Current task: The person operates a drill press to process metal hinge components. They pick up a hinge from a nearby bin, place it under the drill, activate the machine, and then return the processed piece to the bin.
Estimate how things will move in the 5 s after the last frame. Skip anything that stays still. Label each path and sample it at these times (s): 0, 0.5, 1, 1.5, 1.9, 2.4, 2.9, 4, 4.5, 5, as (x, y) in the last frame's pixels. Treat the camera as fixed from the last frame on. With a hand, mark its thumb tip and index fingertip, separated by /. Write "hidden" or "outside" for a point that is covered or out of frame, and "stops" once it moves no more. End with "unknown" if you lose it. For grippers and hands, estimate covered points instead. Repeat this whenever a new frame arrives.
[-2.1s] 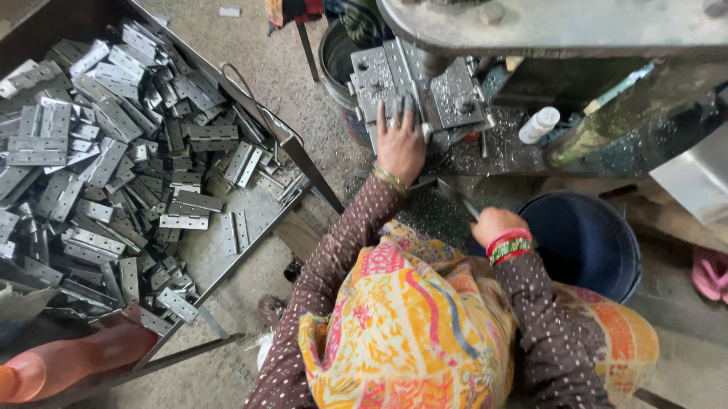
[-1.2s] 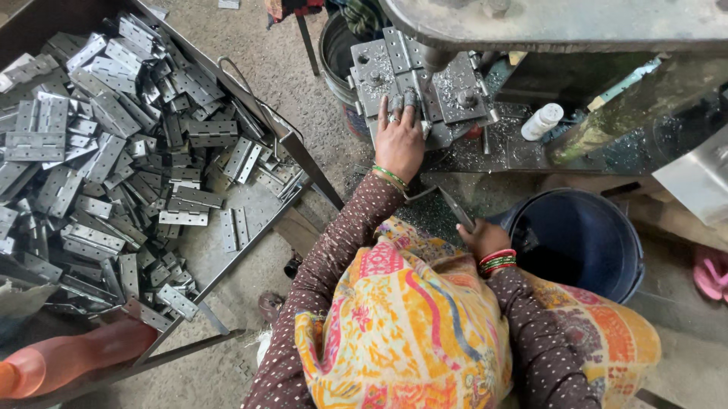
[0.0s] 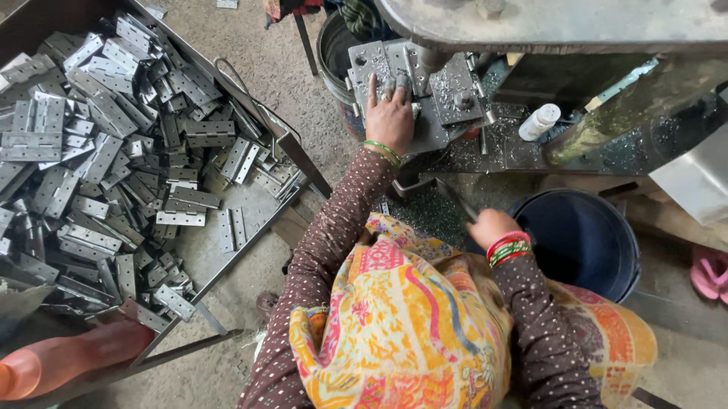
steel hinge: (407, 70) (411, 74) (446, 145) (391, 117) (402, 124) (415, 115) (418, 108) (410, 82) (409, 75) (413, 64)
left hand: (408, 105)/(406, 89) (411, 111)/(411, 98) (429, 163)/(432, 148) (390, 122)/(385, 108) (388, 141)/(381, 112) (423, 143)/(415, 133) (421, 138)/(416, 122) (413, 116)/(409, 97) (411, 121)/(412, 108) (411, 130)/(410, 112)

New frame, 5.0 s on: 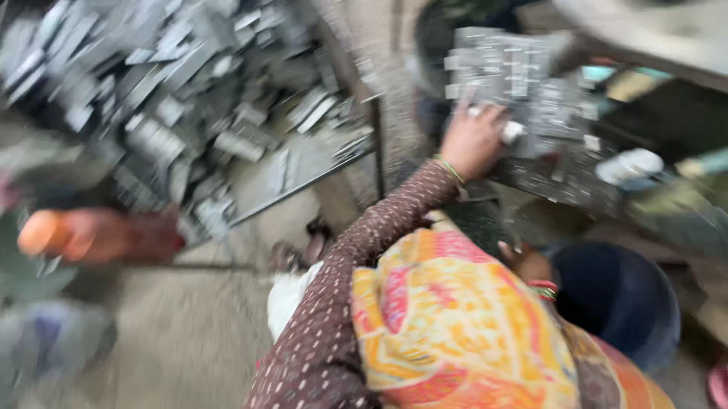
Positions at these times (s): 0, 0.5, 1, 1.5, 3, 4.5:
metal drill press lever handle: (500, 227) (522, 225) (524, 223) (513, 226) (492, 237) (492, 234)
steel hinge: (312, 109) (312, 109) (313, 115) (329, 137) (509, 129) (504, 102)
left hand: (496, 137)/(501, 119) (304, 126)/(292, 109) (312, 136)/(293, 120) (322, 145)/(323, 138) (500, 161)/(498, 138) (491, 135)/(493, 123)
right hand: (497, 242)/(514, 249) (515, 247)/(537, 264) (517, 246)/(539, 260) (509, 247)/(528, 260) (491, 256)/(502, 264) (489, 252)/(501, 263)

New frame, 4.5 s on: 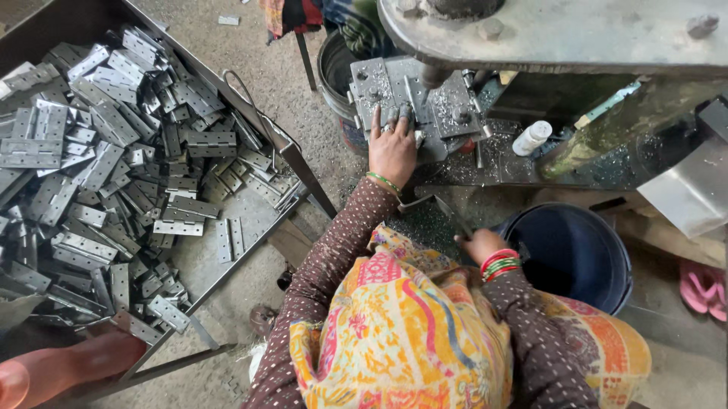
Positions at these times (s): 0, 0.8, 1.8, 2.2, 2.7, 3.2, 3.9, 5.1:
metal drill press lever handle: (454, 217) (455, 201) (457, 213) (459, 210) (458, 210) (457, 212) (456, 212) (453, 216)
steel hinge: (409, 100) (404, 81) (415, 75) (415, 103) (431, 140) (423, 129) (414, 120) (417, 108)
left hand: (410, 132)/(409, 120) (406, 115)/(407, 101) (414, 112)/(412, 108) (422, 142)/(417, 135) (425, 158)/(425, 155) (415, 145)/(419, 122) (424, 145)/(415, 127) (426, 142)/(417, 126)
right hand: (456, 235)/(471, 240) (464, 226)/(479, 226) (456, 231)/(470, 234) (464, 233)/(484, 237) (462, 228)/(483, 231) (460, 228)/(482, 232) (460, 230)/(481, 235) (458, 233)/(473, 234)

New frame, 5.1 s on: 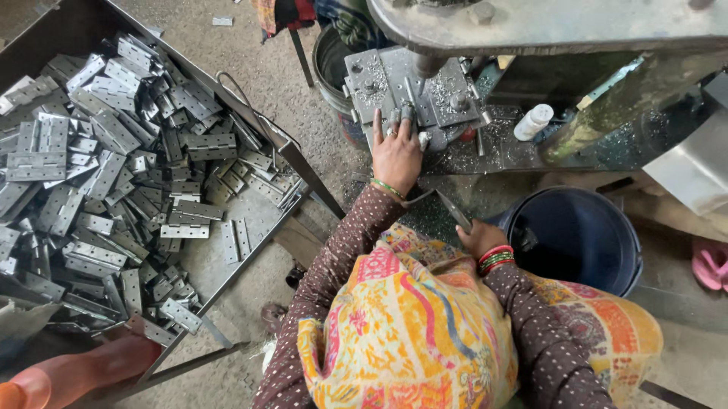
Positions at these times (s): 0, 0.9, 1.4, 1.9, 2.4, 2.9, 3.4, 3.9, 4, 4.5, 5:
metal drill press lever handle: (454, 210) (455, 199) (458, 209) (476, 191) (483, 193) (481, 193) (472, 191) (467, 200) (466, 199) (464, 201) (459, 200)
steel hinge: (411, 103) (401, 83) (402, 72) stops
steel hinge: (185, 228) (185, 228) (185, 228) (185, 228) (187, 223) (229, 231) (230, 230) (285, 186) (311, 160) (422, 129) (414, 118)
left hand: (421, 137)/(412, 121) (407, 125)/(403, 121) (395, 147)/(393, 129) (212, 210)/(180, 220) (178, 228)/(181, 233) (223, 238)/(216, 229) (227, 237)/(215, 230) (283, 192)/(270, 176) (324, 165)/(311, 150) (420, 162)/(409, 130) (420, 145)/(409, 118)
right hand: (459, 227)/(474, 227) (467, 226)/(481, 226) (464, 228)/(481, 231) (478, 216)/(506, 227) (486, 218)/(515, 224) (484, 217)/(511, 221) (475, 215)/(501, 216) (474, 220)/(494, 223) (473, 221)/(494, 223) (471, 226)/(489, 228) (473, 225)/(487, 222)

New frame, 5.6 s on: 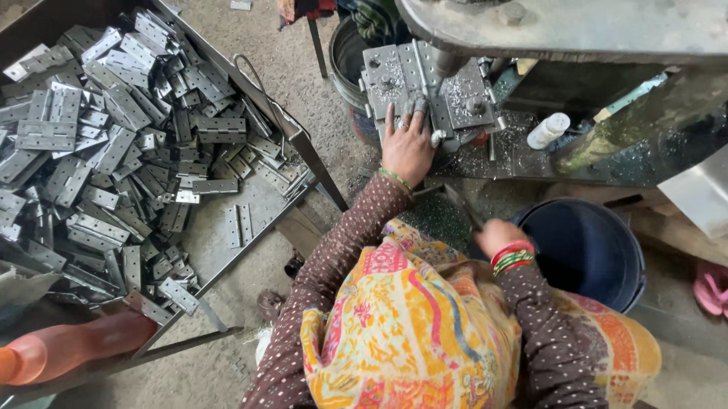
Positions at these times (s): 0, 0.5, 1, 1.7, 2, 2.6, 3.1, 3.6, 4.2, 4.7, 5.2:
steel hinge: (420, 68) (413, 42) hidden hidden hidden hidden hidden hidden hidden hidden hidden
steel hinge: (428, 115) (422, 89) (424, 89) (420, 84) (422, 86) (420, 89) (427, 71) (439, 130) (424, 141) (418, 123) (429, 115)
left hand: (431, 138)/(423, 117) (425, 130)/(421, 121) (423, 119)/(421, 105) (422, 113)/(419, 103) (422, 113)/(420, 107) (427, 120)/(421, 104) (426, 110)/(421, 104) (438, 167)/(438, 149) (409, 137)/(405, 112) (415, 138)/(401, 108) (437, 142)/(427, 123)

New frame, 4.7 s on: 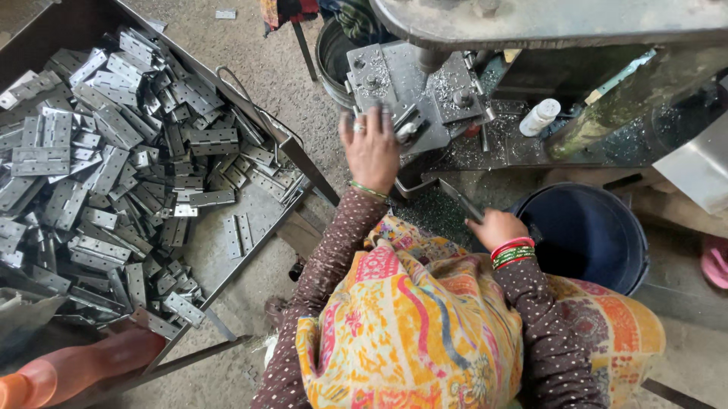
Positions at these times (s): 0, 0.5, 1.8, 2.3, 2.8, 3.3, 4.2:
metal drill press lever handle: (461, 200) (459, 201) (457, 201) (456, 208) (457, 205) (460, 204) (481, 192)
steel hinge: (406, 125) (417, 116) (414, 111) (413, 99) (409, 81) (408, 78) (428, 52)
left hand: (403, 141)/(387, 112) (425, 143)/(414, 124) (417, 134)/(408, 117) (416, 124)/(411, 105) (410, 114)/(406, 104) (411, 112)/(408, 103) (233, 204)/(214, 190)
right hand: (468, 225)/(487, 226) (466, 223)/(485, 227) (469, 227)/(486, 228) (460, 224)/(478, 228) (461, 222)/(476, 225) (469, 226)/(485, 227) (483, 217)/(508, 223)

